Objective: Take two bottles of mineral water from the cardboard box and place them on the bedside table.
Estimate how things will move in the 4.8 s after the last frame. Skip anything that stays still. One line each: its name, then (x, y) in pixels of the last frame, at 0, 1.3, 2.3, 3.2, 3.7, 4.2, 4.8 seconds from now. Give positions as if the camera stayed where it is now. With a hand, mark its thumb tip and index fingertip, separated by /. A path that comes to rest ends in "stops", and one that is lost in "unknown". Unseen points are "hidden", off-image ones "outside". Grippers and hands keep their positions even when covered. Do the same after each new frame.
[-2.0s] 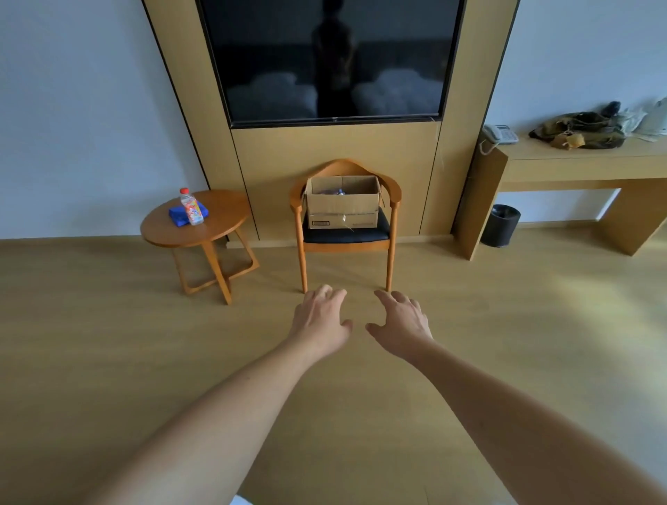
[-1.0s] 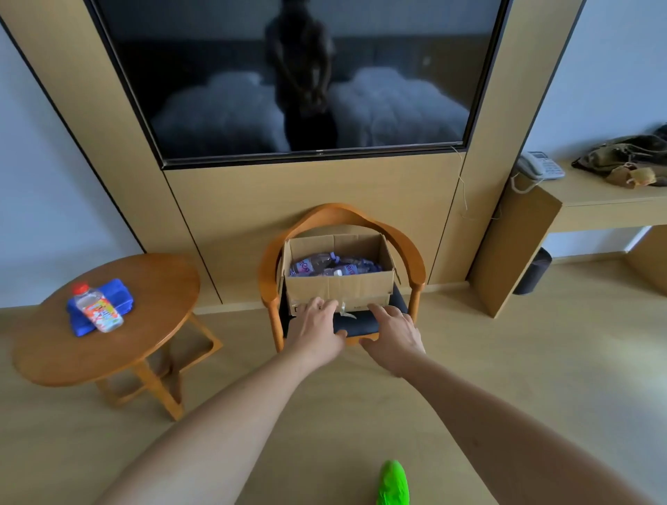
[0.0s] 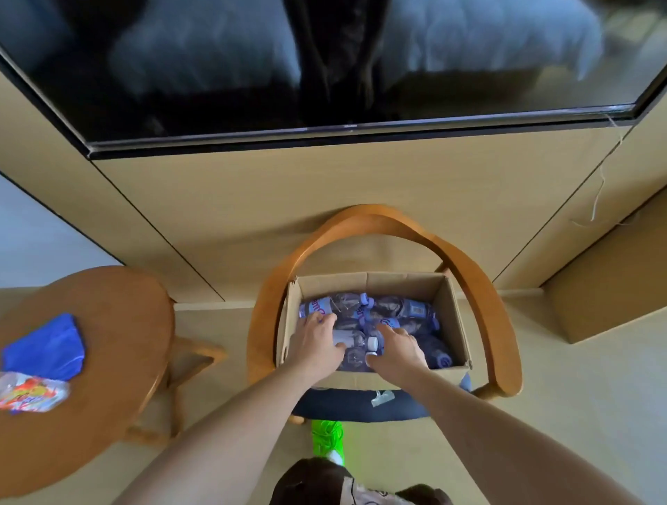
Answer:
clear water bottle with white cap: (346, 340) (343, 340) (351, 272) (652, 332) hidden hidden hidden
clear water bottle with white cap: (352, 360) (346, 354) (396, 297) outside hidden hidden hidden
left hand: (345, 339)/(333, 312) (327, 342)/(339, 331) (377, 262)/(367, 274) outside unknown
right hand: (368, 353)/(376, 328) (345, 359)/(363, 348) (403, 247)/(384, 269) outside unknown

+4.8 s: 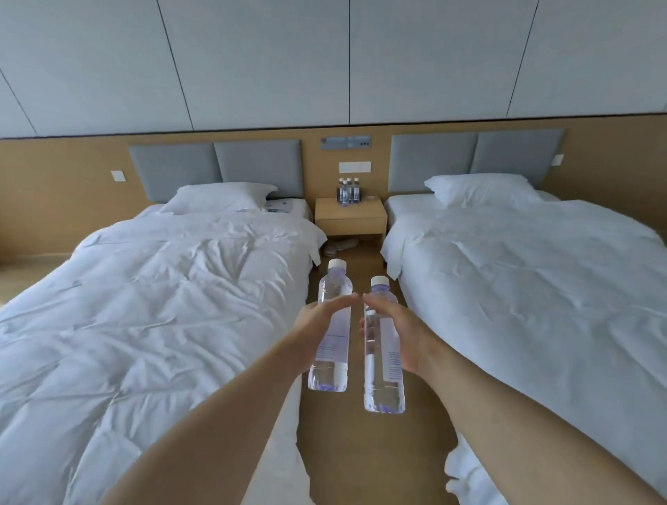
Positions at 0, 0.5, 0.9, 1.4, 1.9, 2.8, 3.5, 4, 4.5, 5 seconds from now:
clear water bottle with white cap: (331, 328) (363, 227) (374, 183) (359, 152) (356, 145) (344, 155) (342, 177) (346, 185) stops
clear water bottle with white cap: (382, 347) (395, 252) (394, 210) (376, 176) (371, 164) (358, 166) (355, 177) stops
left hand: (358, 297)/(351, 311) (374, 231)/(366, 244) (381, 193)/(373, 205) (369, 161)/(363, 172) (362, 153)/(356, 166) (348, 160)/(344, 174) (348, 185)/(343, 189) (351, 193)/(345, 195) stops
right hand: (361, 296)/(359, 312) (380, 227)/(380, 241) (383, 193)/(383, 205) (369, 166)/(371, 172) (364, 155)/(366, 163) (356, 161)/(355, 166) (353, 180)/(357, 180) (351, 184)/(356, 184) (355, 189)/(359, 186) (344, 186)/(346, 187)

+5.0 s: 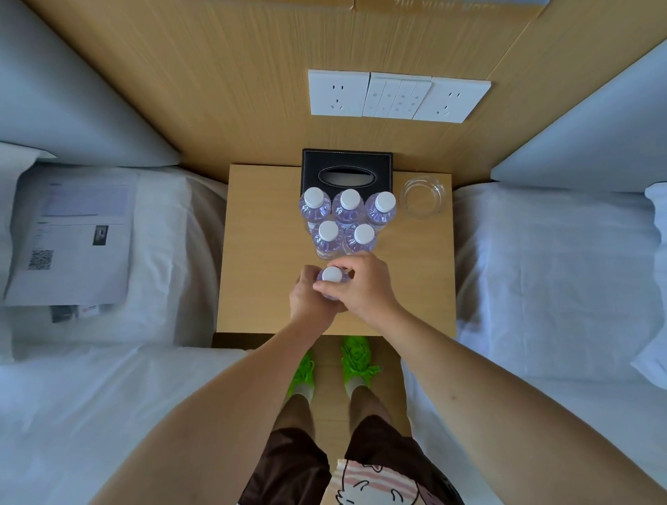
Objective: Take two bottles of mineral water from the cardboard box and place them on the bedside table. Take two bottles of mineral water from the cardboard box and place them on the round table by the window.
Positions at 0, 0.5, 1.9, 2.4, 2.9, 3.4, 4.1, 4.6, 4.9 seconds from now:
clear water bottle with white cap: (332, 285) (329, 273) (363, 354) hidden hidden hidden hidden hidden hidden
left hand: (346, 301)/(326, 277) (289, 288)/(271, 259) outside unknown
right hand: (312, 283)/(325, 269) (335, 273)/(333, 266) (8, 376)/outside unknown

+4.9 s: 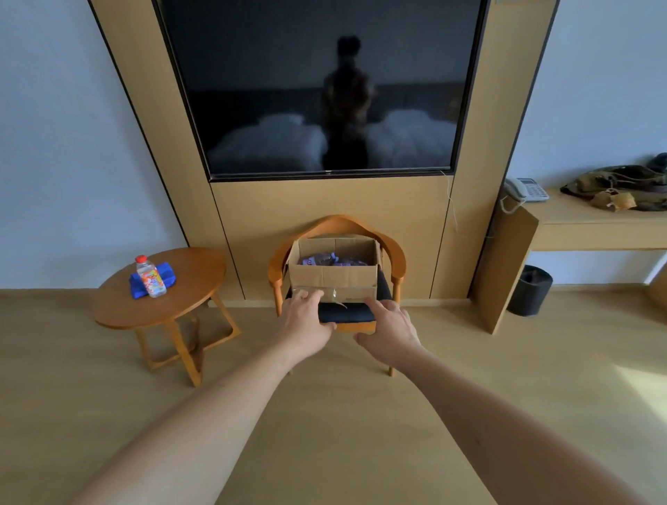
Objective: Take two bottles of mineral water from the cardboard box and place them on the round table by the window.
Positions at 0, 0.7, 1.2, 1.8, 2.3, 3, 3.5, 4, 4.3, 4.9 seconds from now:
water bottle with blue cap and colorful label: (319, 260) (319, 260) (319, 260) (319, 260) (319, 260) (318, 260) (319, 256) (326, 226) (343, 201) (443, 165)
water bottle with blue cap and colorful label: hidden (347, 267) (347, 267) (347, 267) (347, 267) (350, 271) (344, 267) (341, 233) (357, 208) (456, 163)
left hand: (335, 321)/(322, 291) (329, 243)/(320, 229) (323, 236)/(316, 229) (326, 251)/(320, 248) (312, 270)/(316, 256) (318, 264)/(317, 255) (319, 261)/(322, 251) (329, 217)/(332, 224) (352, 189)/(352, 198) (454, 151)/(457, 159)
right hand: (356, 334)/(363, 297) (344, 249)/(350, 234) (340, 238)/(345, 228) (341, 255)/(351, 258) (338, 261)/(367, 266) (343, 267)/(368, 267) (341, 257)/(362, 268) (346, 230)/(340, 232) (368, 201)/(358, 201) (457, 155)/(461, 165)

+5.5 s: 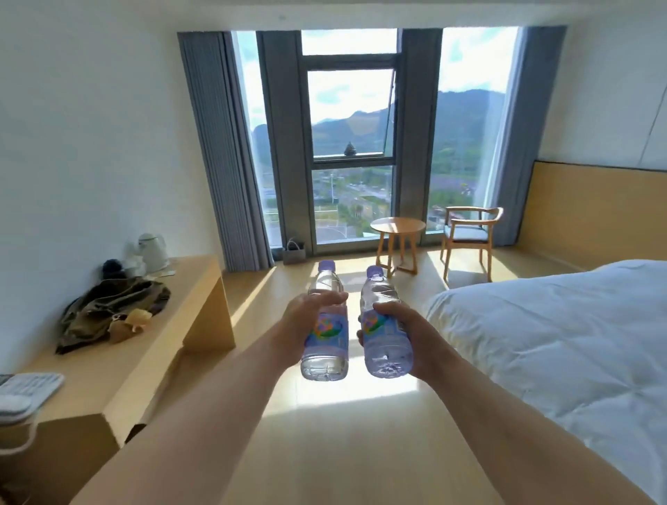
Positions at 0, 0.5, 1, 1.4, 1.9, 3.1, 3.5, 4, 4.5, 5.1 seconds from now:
water bottle with blue cap and colorful label: (326, 324) (352, 233) (366, 208) (375, 193) (373, 180) (387, 177) (389, 180) (393, 189) (389, 200) (389, 206)
water bottle with blue cap and colorful label: (384, 325) (382, 237) (388, 210) (393, 193) (387, 183) (397, 177) (399, 180) (401, 188) (397, 202) (395, 207)
left hand: (349, 301)/(338, 301) (370, 225)/(366, 228) (379, 202)/(376, 206) (385, 189)/(381, 193) (381, 177)/(380, 182) (392, 177)/(392, 181) (394, 180)/(392, 184) (395, 190)/(391, 194) (392, 204)/(388, 204) (392, 210)/(389, 208)
right hand: (370, 312)/(364, 308) (377, 231)/(378, 234) (384, 207)/(385, 211) (389, 191)/(391, 195) (385, 182)/(387, 185) (396, 177)/(396, 181) (399, 178)/(398, 183) (400, 189)/(400, 192) (395, 205)/(398, 203) (393, 209)/(395, 209)

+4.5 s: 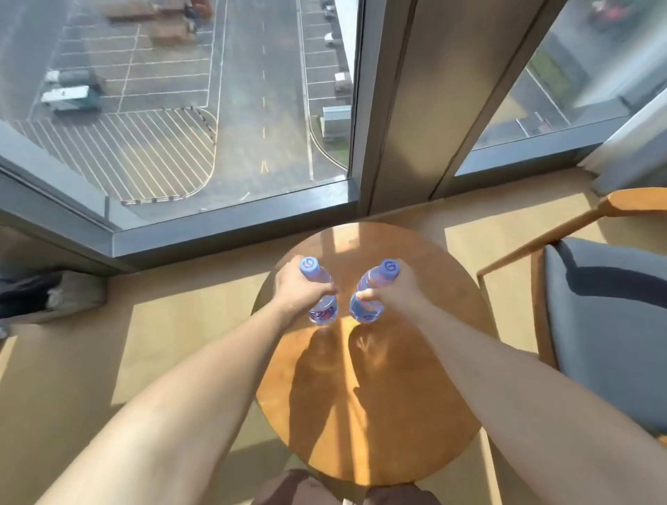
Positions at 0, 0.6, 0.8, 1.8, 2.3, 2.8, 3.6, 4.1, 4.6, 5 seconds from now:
water bottle with blue cap and colorful label: (319, 294) (325, 280) (324, 281) (316, 320) hidden hidden hidden hidden hidden hidden
water bottle with blue cap and colorful label: (372, 293) (354, 276) (351, 281) (352, 320) hidden hidden hidden hidden hidden hidden
left hand: (341, 286)/(317, 275) (340, 288)/(324, 268) (339, 291)/(324, 270) (233, 257)/(206, 204) outside unknown
right hand: (358, 302)/(378, 289) (344, 277)/(354, 275) (338, 285)/(352, 282) (276, 271)/(272, 198) outside unknown

